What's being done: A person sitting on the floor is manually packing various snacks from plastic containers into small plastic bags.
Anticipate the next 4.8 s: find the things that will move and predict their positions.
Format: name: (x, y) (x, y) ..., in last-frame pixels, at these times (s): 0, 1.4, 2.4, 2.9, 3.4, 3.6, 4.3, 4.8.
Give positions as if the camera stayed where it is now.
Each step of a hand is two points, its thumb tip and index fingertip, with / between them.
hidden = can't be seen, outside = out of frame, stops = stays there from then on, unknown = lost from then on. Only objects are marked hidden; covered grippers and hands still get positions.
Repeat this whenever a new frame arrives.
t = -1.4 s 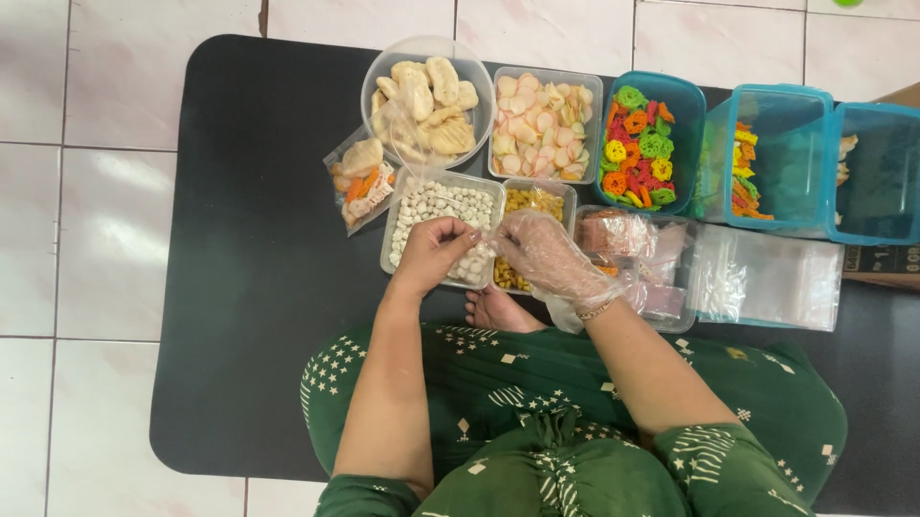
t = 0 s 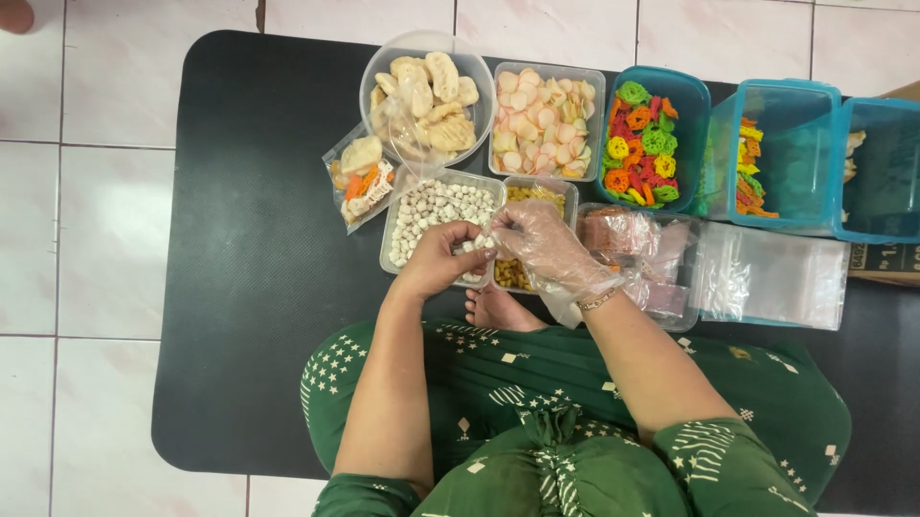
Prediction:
clear zip bag of mixed crackers: (362, 175) (362, 175) (371, 153) (418, 208) (624, 362) (658, 415) (698, 471) (707, 470)
small packet of white nuts: (479, 247) (565, 264) (559, 271) (597, 264) (732, 323) (774, 380) (762, 432) (712, 433)
left hand: (487, 255)/(484, 246) (365, 233)/(323, 140) (374, 204)/(344, 148) (409, 245)/(349, 168) (532, 348)/(516, 272) (546, 369)/(533, 298) (568, 390)/(564, 324) (573, 385)/(569, 324)
right hand: (495, 240)/(495, 240) (586, 261)/(587, 264) (573, 267)/(576, 269) (621, 268)/(623, 272) (771, 327)/(780, 328) (826, 397)/(832, 403) (795, 442)/(803, 445) (756, 417)/(750, 413)

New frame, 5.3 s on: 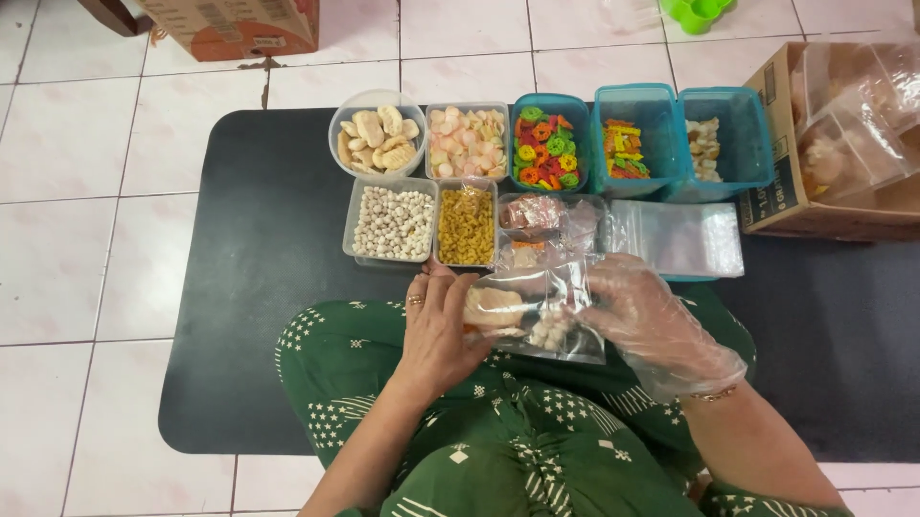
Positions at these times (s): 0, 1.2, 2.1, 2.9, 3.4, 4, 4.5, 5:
clear zip bag of mixed crackers: (520, 309) (520, 311) (442, 275) (394, 265) (404, 263) (448, 271) (488, 290) (500, 295)
small packet of white nuts: (551, 329) (510, 301) (420, 274) (374, 268) (383, 264) (427, 270) (464, 284) (480, 287)
small packet of yellow snacks: hidden hidden hidden hidden hidden (542, 199) (544, 278) (527, 312)
left hand: (491, 342)/(474, 276) (499, 347)/(478, 279) (447, 318)/(397, 269) (411, 305)/(354, 258) (414, 299)/(365, 259) (447, 313)/(403, 264) (477, 330)/(432, 278) (485, 333)/(447, 280)
right hand: (563, 309)/(570, 306) (535, 310)/(545, 309) (589, 206)/(581, 199) (458, 219)/(476, 202) (461, 211)/(469, 190) (551, 191)/(559, 170) (552, 282)/(547, 265) (558, 297)/(539, 304)

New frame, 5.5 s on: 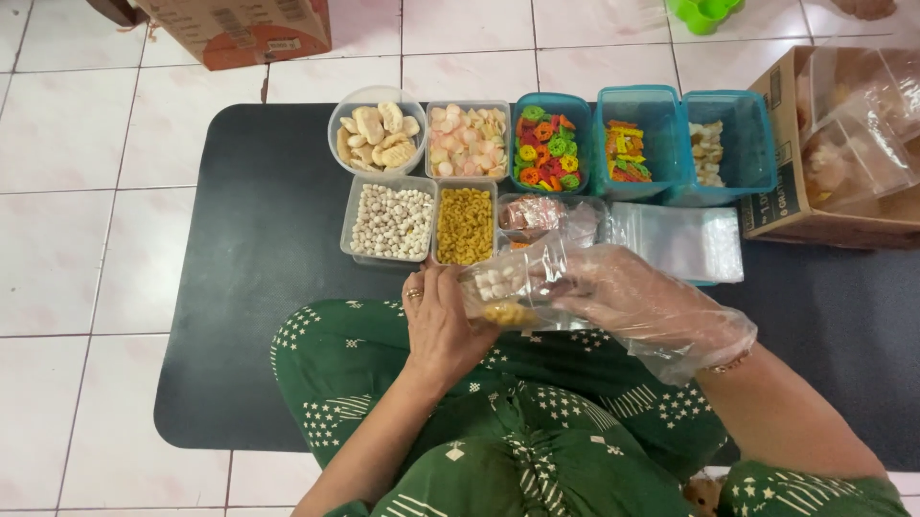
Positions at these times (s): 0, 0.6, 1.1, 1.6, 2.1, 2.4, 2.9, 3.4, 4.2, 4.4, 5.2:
clear zip bag of mixed crackers: (513, 289) (519, 288) (524, 291) (532, 320) (514, 305) (502, 297) (447, 240) (431, 203) (435, 208) (440, 213) (476, 222)
small packet of white nuts: (496, 281) (501, 282) (509, 283) (521, 308) (498, 294) (485, 290) (432, 235) (417, 197) (422, 202) (426, 207) (467, 213)
small packet of yellow snacks: (507, 312) (510, 313) (514, 316) (525, 341) (525, 314) (513, 309) (463, 243) (449, 200) (451, 208) (456, 213) (489, 226)
left hand: (494, 325)/(463, 269) (505, 321)/(468, 269) (519, 336)/(475, 274) (490, 375)/(526, 312) (510, 340)/(504, 299) (498, 333)/(494, 286) (464, 264)/(450, 252) (446, 223)/(432, 215) (448, 230)/(436, 214) (453, 233)/(438, 217) (481, 247)/(468, 235)
right hand: (556, 299)/(544, 301) (592, 304)/(563, 287) (576, 316)/(542, 314) (574, 314)/(542, 327) (565, 307)/(551, 301) (560, 270)/(542, 257) (647, 202)/(647, 202) (660, 229)/(662, 229) (550, 236)/(566, 223) (537, 234)/(557, 225) (608, 147)/(630, 117)

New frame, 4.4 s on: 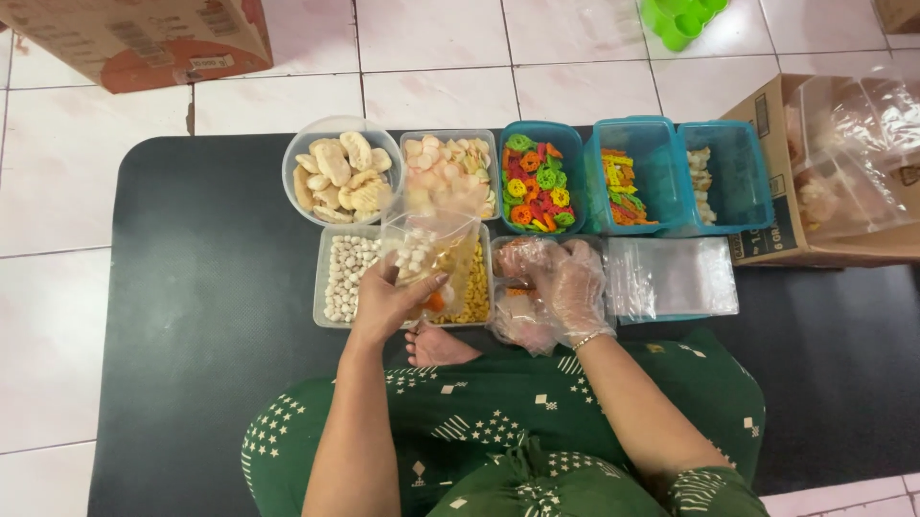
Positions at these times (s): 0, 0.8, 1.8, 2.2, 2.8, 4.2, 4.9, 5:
clear zip bag of mixed crackers: (428, 261) (470, 270) (483, 290) (482, 291) (480, 298) (437, 274) (421, 268) (425, 268)
small packet of white nuts: (411, 256) (460, 260) (467, 289) (464, 292) hidden hidden hidden hidden
small packet of yellow snacks: (447, 260) (487, 274) (492, 304) (492, 304) hidden hidden hidden hidden
sachet of red chili powder: hidden (600, 208) (497, 283) (481, 285) (482, 298) (420, 277) (405, 277) (408, 275)
left hand: (446, 285)/(425, 264) (481, 302)/(460, 283) (489, 330)/(474, 296) (490, 328)/(479, 290) (491, 333)/(482, 294) (448, 305)/(432, 270) (439, 302)/(421, 273) (442, 301)/(423, 271)
right hand: (527, 265)/(548, 255) (635, 202)/(659, 168) (514, 248)/(504, 247) (500, 251)/(487, 252) (509, 274)/(491, 274) (572, 256)/(570, 242) (531, 341)/(529, 310) (531, 337)/(529, 318)

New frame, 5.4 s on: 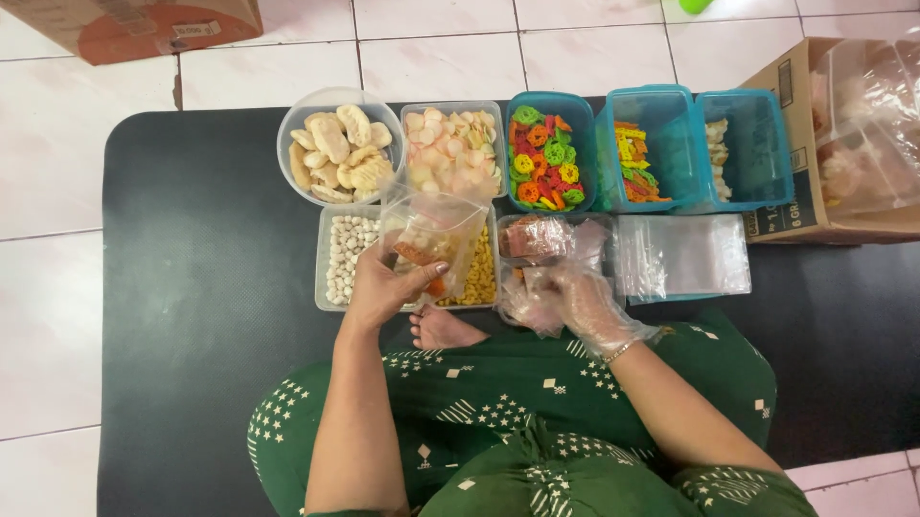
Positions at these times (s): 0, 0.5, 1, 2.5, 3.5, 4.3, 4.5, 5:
clear zip bag of mixed crackers: (430, 244) (433, 248) (439, 252) (470, 276) (473, 279) (469, 283) (470, 281) (467, 294)
sachet of red chili powder: (413, 253) (416, 256) (420, 258) (457, 283) (458, 285) (458, 290) stops
sachet of pale seasoning: hidden (527, 297) (528, 299) (486, 256) (499, 263) (479, 288) (482, 287) (480, 295)
left hand: (445, 278)/(425, 248) (448, 280)/(428, 250) (452, 284)/(432, 250) (468, 316)/(461, 278) (470, 317)/(462, 279) (469, 321)/(458, 288) stops
right hand: (542, 295)/(545, 288) (538, 303)/(539, 298) (535, 294)/(539, 287) (508, 247)/(498, 251) (531, 239)/(513, 256) (486, 269)/(480, 282) (513, 258)/(506, 268) (493, 298)/(477, 310)

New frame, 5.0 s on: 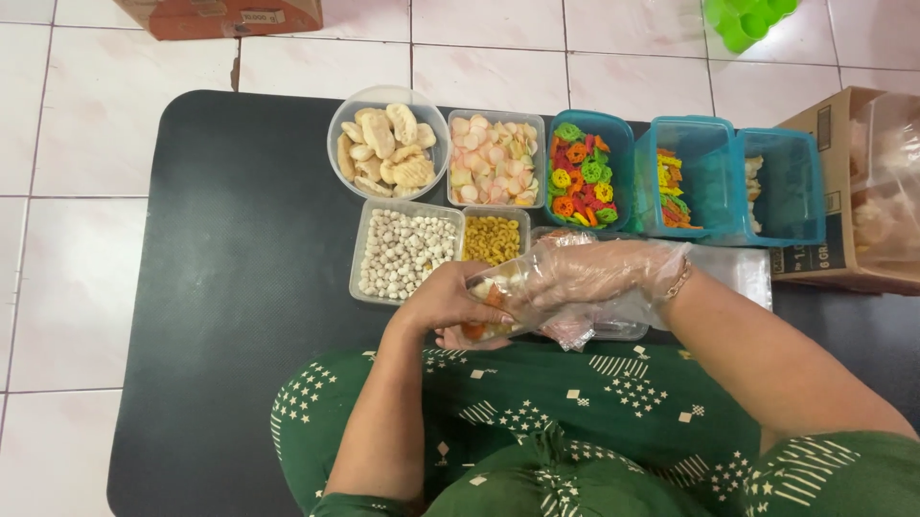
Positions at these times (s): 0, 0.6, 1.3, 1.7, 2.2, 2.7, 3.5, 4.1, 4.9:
clear zip bag of mixed crackers: (503, 297) (504, 276) (571, 291) (613, 328) (625, 363) (659, 384) (678, 448) (691, 454) (712, 477)
sachet of red chili powder: (493, 297) (494, 283) (547, 304) (581, 352) (607, 379) (625, 382) (640, 433) hidden hidden
sachet of pale seasoning: (520, 299) (523, 282) (583, 297) (618, 338) hidden hidden hidden hidden hidden
left hand: (505, 326)/(500, 290) (509, 311)/(498, 286) (552, 327)/(541, 308) (613, 378)/(596, 336) (633, 407)/(618, 353) (648, 408)/(631, 362) (661, 457)/(664, 390) (677, 411)/(666, 379) (736, 432)/(712, 394)
right hand: (534, 302)/(516, 313) (557, 284)/(529, 265) (627, 303)/(673, 199) (731, 345)/(761, 273) (726, 418)/(699, 355) (721, 430)/(684, 389) (724, 503)/(677, 457) (771, 491)/(722, 438) (743, 496)/(729, 458)

